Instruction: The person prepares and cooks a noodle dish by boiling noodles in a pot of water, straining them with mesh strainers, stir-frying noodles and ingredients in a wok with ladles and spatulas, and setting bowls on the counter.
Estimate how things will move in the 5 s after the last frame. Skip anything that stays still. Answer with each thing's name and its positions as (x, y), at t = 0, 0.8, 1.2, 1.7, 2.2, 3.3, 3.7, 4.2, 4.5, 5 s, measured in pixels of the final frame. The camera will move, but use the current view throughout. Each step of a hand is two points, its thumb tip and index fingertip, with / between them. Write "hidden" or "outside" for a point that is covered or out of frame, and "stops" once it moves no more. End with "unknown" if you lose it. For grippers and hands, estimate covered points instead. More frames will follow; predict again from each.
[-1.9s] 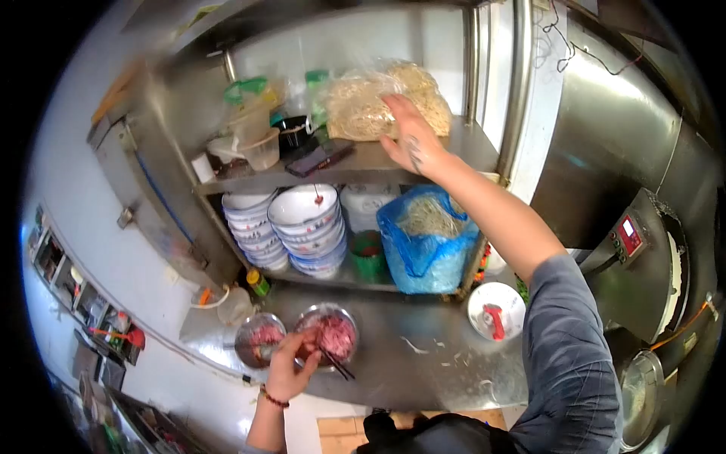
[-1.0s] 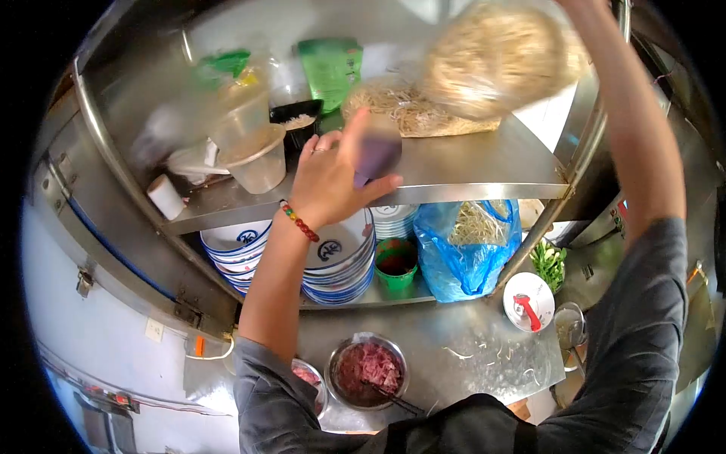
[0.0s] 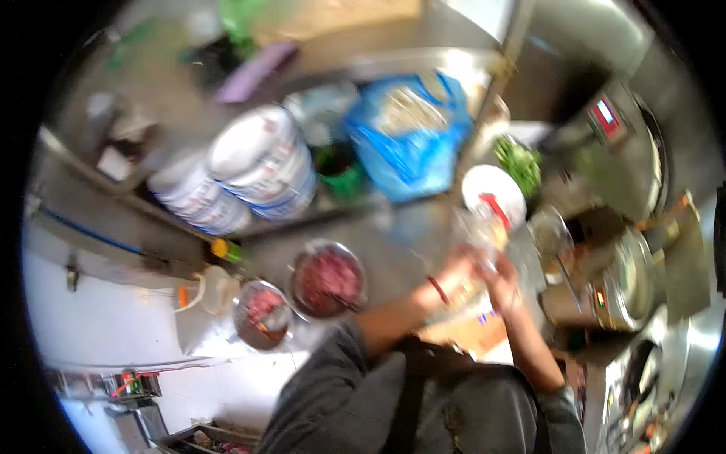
clear plastic bag of noodles: (474, 250) (465, 267) (458, 271) (460, 272) (469, 260) stops
handful of yellow noodles: hidden hidden hidden (441, 272) (436, 262) (652, 331) (662, 370) (645, 376) (635, 371) (645, 380)
left hand: (478, 251)/(481, 247) (447, 291)/(446, 249) (437, 300)/(432, 258) (429, 310)/(429, 271) (482, 325)/(489, 294) (638, 321)/(641, 318) (671, 358)/(666, 364) (655, 361)/(654, 359) (646, 362)/(647, 359) (655, 373)/(656, 370)
right hand: (481, 263)/(480, 251) (469, 277)/(454, 262) (483, 274)/(471, 259) (437, 276)/(423, 249) (443, 279)/(436, 255) (663, 362)/(680, 338) (668, 369)/(664, 368) (657, 395)/(657, 394) (632, 447)/(631, 453) outside

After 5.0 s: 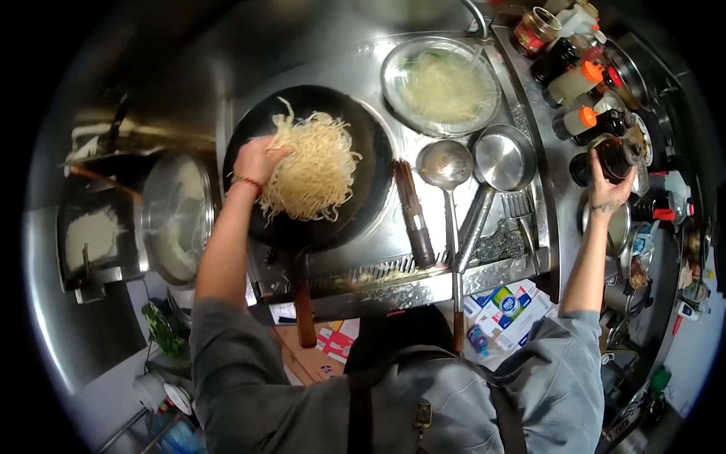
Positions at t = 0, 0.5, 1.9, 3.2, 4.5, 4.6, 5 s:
clear plastic bag of noodles: (219, 431) (219, 431) (219, 431) (216, 439) (218, 442) (218, 442) outside
handful of yellow noodles: (310, 166) (286, 182) (286, 182) (286, 182) (286, 182) (286, 182) hidden
dark soy sauce bottle: (604, 161) (410, 145) hidden hidden hidden hidden hidden
left hand: (280, 150)/(278, 141) (197, 311)/(174, 280) (283, 417)/(273, 410) (210, 449)/(207, 444) outside outside outside
right hand: (592, 154)/(617, 145) (345, 151)/(347, 136) (538, 98)/(549, 84) outside/(201, 453) (177, 341)/(176, 320) (201, 410)/(183, 402) outside/(210, 452)

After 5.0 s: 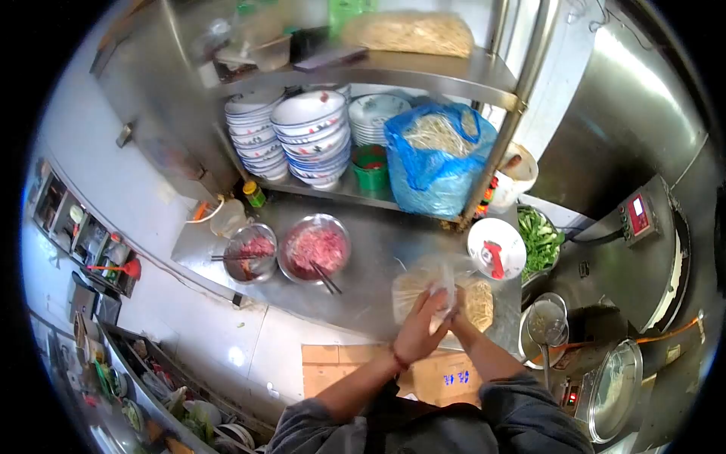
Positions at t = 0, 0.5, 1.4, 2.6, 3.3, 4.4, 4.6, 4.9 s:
clear plastic bag of noodles: (442, 300) (427, 70) hidden hidden hidden hidden hidden hidden
white plate with blue rim: hidden hidden hidden hidden (283, 413) (461, 339) (486, 323) (491, 313)
white plate with blue rim: hidden hidden hidden hidden hidden hidden (299, 451) (431, 333)
left hand: (448, 322)/(444, 295) (459, 140)/(425, 75) unknown
right hand: (441, 287)/(444, 274) outside (259, 194)/(255, 181) unknown

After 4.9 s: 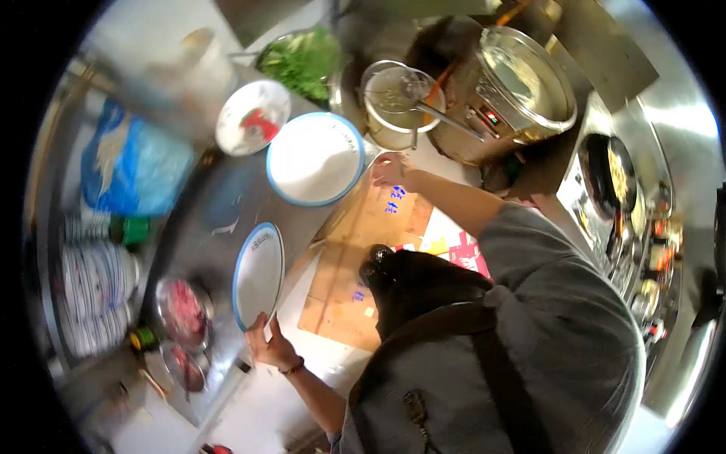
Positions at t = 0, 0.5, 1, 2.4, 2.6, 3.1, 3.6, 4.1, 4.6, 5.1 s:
white plate with blue rim: (259, 276) (240, 241) stops
long-handled mesh strainer: (395, 91) (395, 91) (395, 87) (537, 70) (533, 71) (514, 69) (545, 58) (556, 78) (572, 53) (557, 62)
long-handled steel ladle: (415, 86) (415, 86) (417, 82) (447, 55) (457, 46) (506, 41) (527, 32) (528, 29) (537, 50) (547, 37)
portion of boiled white noodles: hidden (522, 88) (522, 88) (525, 75) (527, 76) (505, 75) (525, 64) (540, 89) (541, 72) (538, 65)
left hand: (272, 321)/(263, 319) (373, 249)/(369, 245) (418, 128)/(422, 134) (451, 112)/(450, 114) (464, 110)/(461, 111) (518, 87)/(510, 89) (526, 64)/(524, 65) (523, 52)/(522, 52) (526, 73)/(524, 73) (534, 60)/(532, 57)
right hand: (376, 171)/(376, 168) (451, 133)/(452, 128) (427, 132)/(427, 134) (536, 88)/(540, 91) (549, 105)/(553, 109) (532, 94)/(536, 98) (569, 114)/(562, 112) (566, 123)/(562, 124) (589, 105)/(589, 105) (568, 106)/(565, 104)

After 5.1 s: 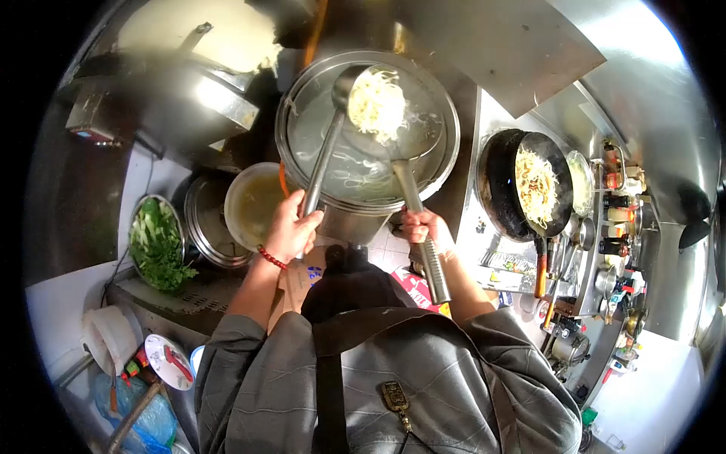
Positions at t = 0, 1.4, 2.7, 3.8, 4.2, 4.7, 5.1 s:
long-handled mesh strainer: (391, 113) (432, 114) (398, 152) outside outside outside (241, 329)
long-handled steel ladle: (355, 89) (330, 6) (400, 120) outside outside outside (191, 442)
portion of boiled white noodles: (377, 104) (421, 112) (391, 130) (210, 410) (220, 421) (226, 421) (226, 421)
left hand: (321, 212)/(316, 207) (262, 220)/(255, 182) (348, 287)/(343, 255) outside outside outside outside
right hand: (416, 214)/(410, 210) (449, 260)/(441, 248) (469, 245)/(455, 240) outside outside outside/(270, 450) (385, 385)/(381, 369)

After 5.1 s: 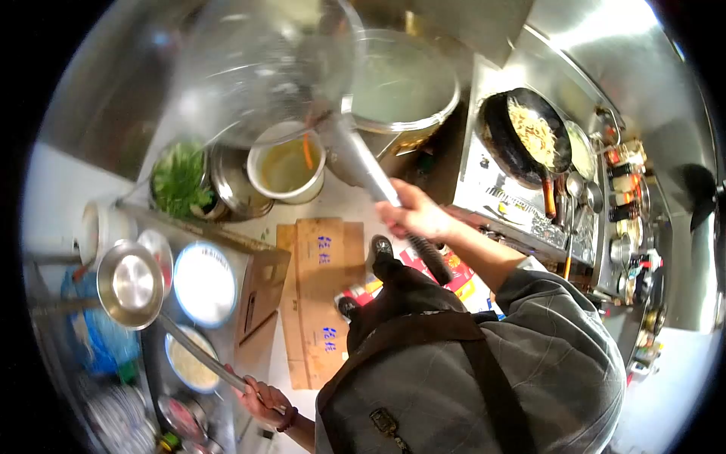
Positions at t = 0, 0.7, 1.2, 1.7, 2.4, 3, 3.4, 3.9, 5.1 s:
long-handled mesh strainer: (270, 68) (402, 69) (385, 50) (417, 38) (470, 48) (640, 135) (619, 123) (448, 65) (487, 80)
long-handled steel ladle: (130, 284) (246, 138) (257, 135) (270, 97) (353, 59) (551, 102) (337, 101) (304, 142) hidden
small clump of noodle scraps: hidden hidden (380, 52) (415, 46) (443, 59) (639, 135) hidden hidden hidden
left hand: (245, 387)/(229, 369) (308, 261)/(292, 245) (290, 238)/(289, 227) (283, 206)/(281, 190) (333, 157)/(328, 153) (510, 177)/(507, 167) (340, 199)/(342, 187) (289, 174)/(297, 174) unknown
right hand: (379, 207)/(378, 198) (392, 107)/(393, 110) (385, 93)/(390, 95) (432, 109)/(428, 110) (477, 147)/(469, 147) (618, 210)/(623, 204) (605, 202)/(606, 199) (527, 181)/(510, 176) unknown

